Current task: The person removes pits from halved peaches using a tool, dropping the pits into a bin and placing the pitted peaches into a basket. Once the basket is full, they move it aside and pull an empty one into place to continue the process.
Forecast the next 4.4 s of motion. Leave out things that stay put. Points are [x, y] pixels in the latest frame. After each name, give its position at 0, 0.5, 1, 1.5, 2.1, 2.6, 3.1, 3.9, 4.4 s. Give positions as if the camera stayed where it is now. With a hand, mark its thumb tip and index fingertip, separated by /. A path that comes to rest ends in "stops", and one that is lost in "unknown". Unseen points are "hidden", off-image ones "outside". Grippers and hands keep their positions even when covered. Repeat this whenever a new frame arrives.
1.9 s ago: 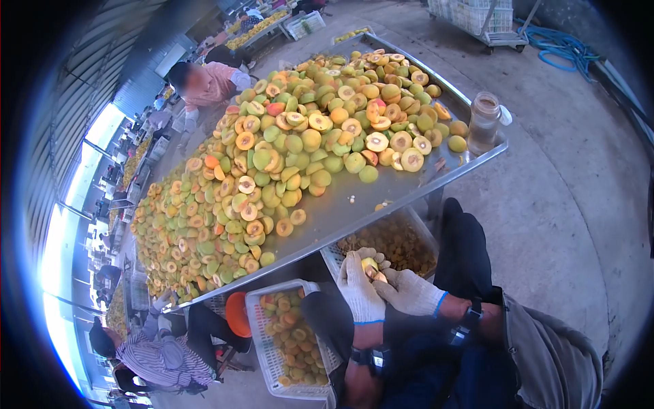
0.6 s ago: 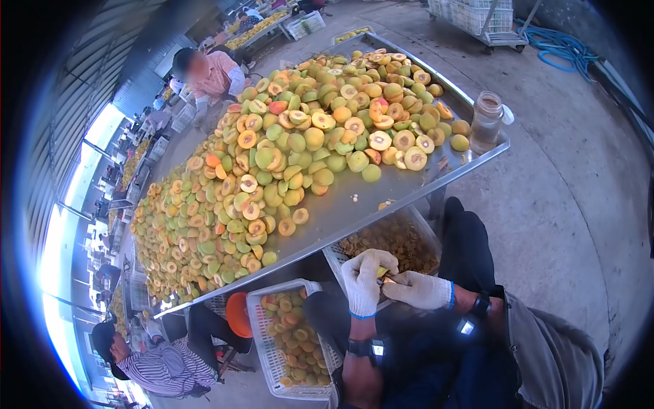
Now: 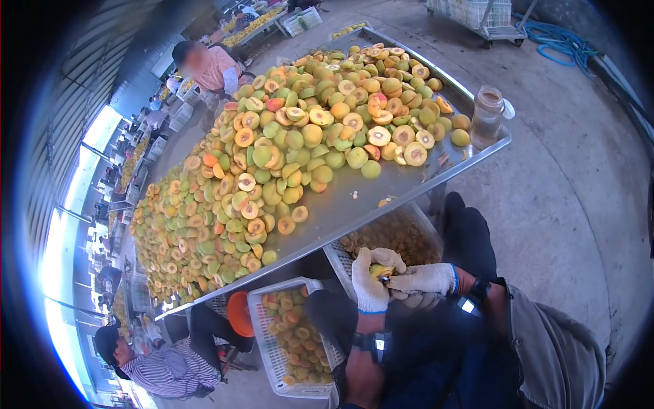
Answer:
metal pitting tool: [385, 279] [381, 271] [383, 254] [395, 256] [369, 259] [372, 263] [374, 262] [380, 275] [386, 280]
yellow-green peach half: [380, 271] [337, 278] hidden hidden hidden hidden hidden hidden hidden
orange-yellow peach half: [286, 225] [286, 225] [286, 225] [287, 222] [329, 252] [358, 262] [364, 259] [371, 267] [383, 272]
left hand: [362, 250]/[385, 264] [312, 271]/[329, 267] [252, 285]/[254, 285] [297, 221]/[288, 230] [319, 256]/[328, 239] [338, 261]/[357, 247] [345, 254]/[358, 244] [347, 253]/[368, 251] [363, 257]/[384, 257]
right hand: [390, 281]/[406, 297] [387, 270]/[401, 292] [388, 255]/[395, 276] [392, 259]/[396, 272] [376, 272]/[380, 269] [373, 270]/[377, 267] [376, 269]/[378, 256] [378, 285]/[382, 287] [384, 286]/[394, 304]

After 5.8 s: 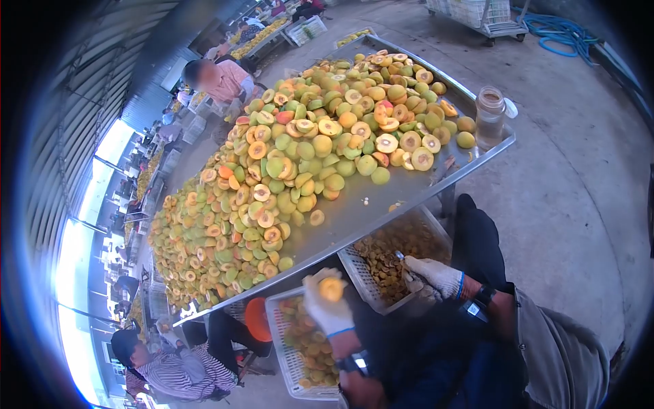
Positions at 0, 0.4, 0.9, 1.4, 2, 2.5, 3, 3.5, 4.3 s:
metal pitting tool: [402, 257] [399, 257] [401, 254] [394, 256] [384, 267] [385, 269] [388, 278] [391, 285] [399, 259]
yellow peach half: [317, 217] [317, 217] [321, 212] [348, 249] [373, 267] [374, 266] [378, 270] [384, 278] hidden
left hand: [331, 282]/[328, 276] [283, 278]/[283, 277] [326, 212]/[313, 217] [349, 248]/[351, 234] [357, 259]/[371, 247] [348, 260]/[373, 249] [357, 255]/[380, 256] [370, 261]/[393, 274] [266, 312]/[265, 310]
right hand: [405, 260]/[413, 281] [405, 259]/[411, 280] [408, 258]/[412, 276] [398, 263]/[400, 273] [388, 276]/[387, 264] [386, 276]/[388, 267] [386, 286]/[391, 291] [392, 290]/[407, 306] [403, 261]/[410, 283]

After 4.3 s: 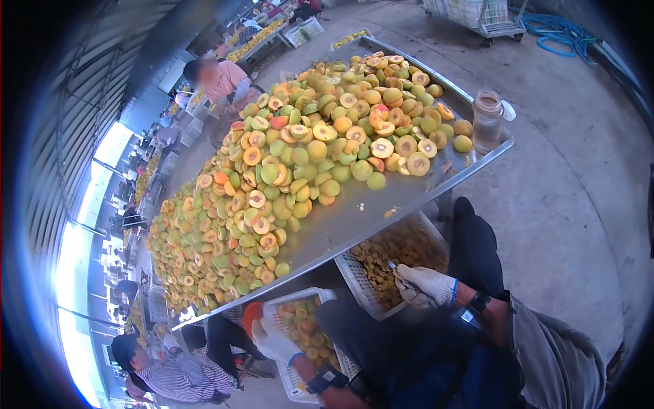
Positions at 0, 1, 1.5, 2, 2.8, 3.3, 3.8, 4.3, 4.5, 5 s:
metal pitting tool: [393, 267] [393, 267] [385, 261] [381, 262] [388, 273] hidden hidden hidden hidden hidden
large yellow peach half: hidden [333, 198] [359, 256] [372, 261] [376, 265] [388, 261] [386, 268] [380, 276] [379, 264] [324, 282]
left hand: [262, 319]/[261, 317] [342, 200]/[330, 192] [332, 247]/[360, 238] [347, 258]/[364, 243] [356, 254]/[374, 249] [360, 241]/[391, 251] [352, 257]/[387, 260] [353, 260]/[381, 267] [356, 256]/[378, 257] [328, 287]/[316, 280]
right hand: [398, 269]/[405, 291] [397, 270]/[401, 283] [390, 270]/[394, 275] [384, 271]/[388, 269] [389, 281]/[391, 278] [390, 282]/[393, 291] [400, 264]/[409, 279] [410, 260]/[405, 268] [408, 253]/[398, 261] [408, 243]/[407, 250]

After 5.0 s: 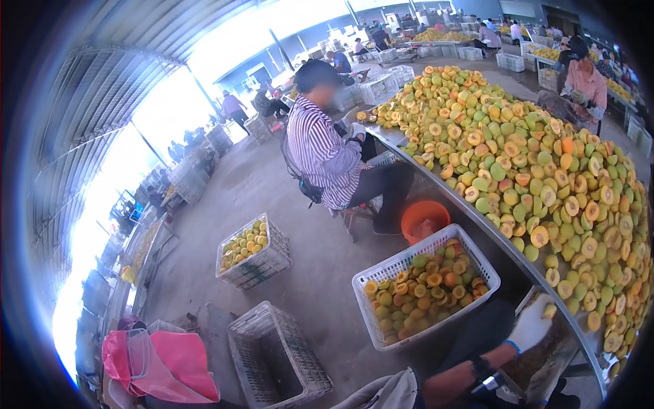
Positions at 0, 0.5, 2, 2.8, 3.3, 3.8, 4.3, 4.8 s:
large yellow peach half: [549, 311] [374, 291] hidden hidden hidden hidden hidden hidden
pale yellow peach half: hidden hidden [575, 281] [552, 330] [559, 331] [562, 339] [557, 342] [562, 345]
left hand: [545, 315]/[548, 301] [393, 306]/[379, 298] [575, 288]/[573, 274] [550, 314]/[559, 321] [563, 307]/[570, 318] [567, 323]/[574, 327] [565, 322]/[566, 334] [566, 323]/[570, 334]
right hand: [562, 361]/[556, 362] [560, 363]/[552, 364] [568, 377]/[559, 378] [569, 363]/[562, 369] [560, 361]/[555, 364] [562, 361]/[558, 360] stops

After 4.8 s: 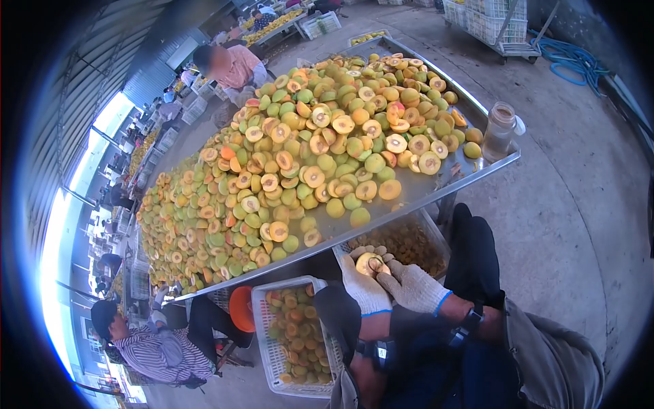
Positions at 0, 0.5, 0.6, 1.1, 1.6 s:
metal pitting tool: [380, 267] [384, 271] [384, 274] [385, 283] [390, 286]
left hand: [345, 257]/[364, 251] [346, 251]/[374, 250] [344, 251]/[375, 253] [357, 252]/[383, 270] [360, 247]/[381, 261]
right hand: [381, 276]/[383, 266] [385, 280]/[388, 273] [385, 282]/[385, 280] [385, 288]/[396, 305] [398, 286]/[405, 304]

